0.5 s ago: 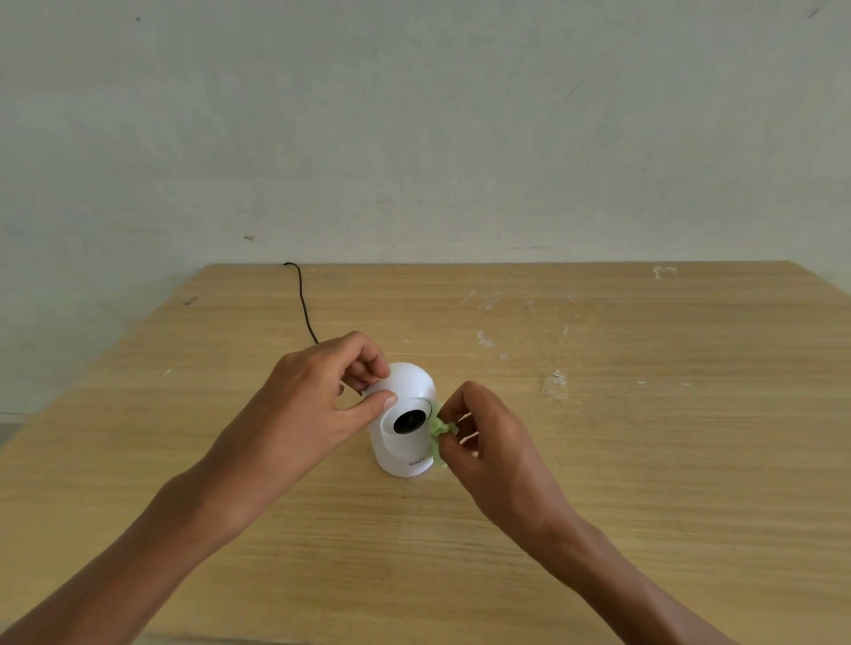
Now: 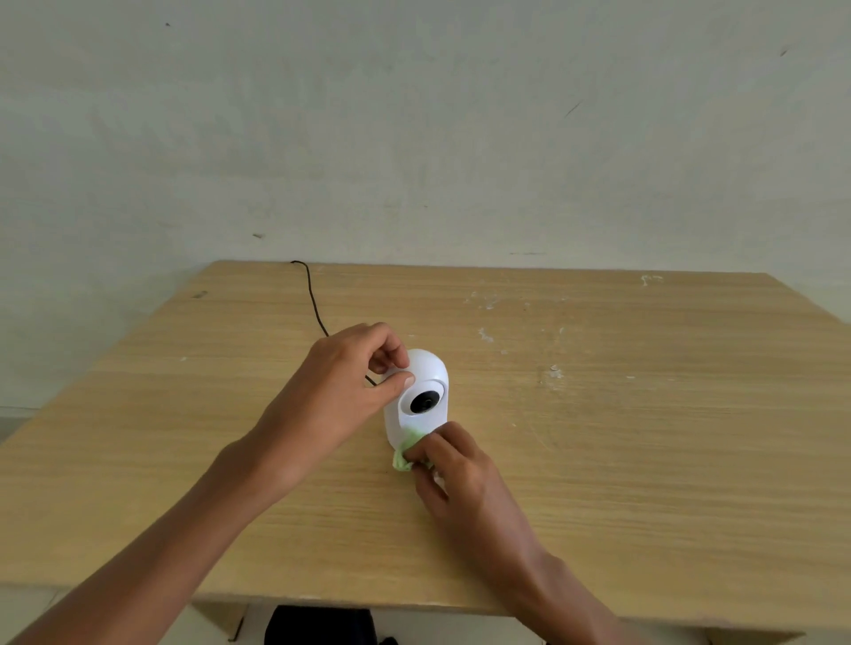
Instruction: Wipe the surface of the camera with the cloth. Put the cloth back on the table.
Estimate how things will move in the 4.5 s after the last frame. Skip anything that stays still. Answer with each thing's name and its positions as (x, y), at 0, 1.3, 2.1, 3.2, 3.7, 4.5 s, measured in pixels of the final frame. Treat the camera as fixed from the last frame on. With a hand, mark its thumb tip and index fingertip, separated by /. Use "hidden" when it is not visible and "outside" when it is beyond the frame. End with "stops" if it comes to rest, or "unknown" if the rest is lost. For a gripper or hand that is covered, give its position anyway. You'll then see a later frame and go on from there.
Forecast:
light green cloth: (407, 450) (343, 362) (369, 385) (384, 439) (477, 441) (572, 436)
left hand: (408, 379)/(400, 367) (347, 376)/(333, 354) (364, 399)/(368, 390) (363, 452)/(377, 440) (465, 439)/(465, 422) (542, 346)/(544, 342)
right hand: (418, 465)/(406, 462) (421, 373)/(403, 358) (416, 374)/(404, 366) (442, 379)/(420, 366) (486, 418)/(494, 433) (574, 419)/(572, 400)

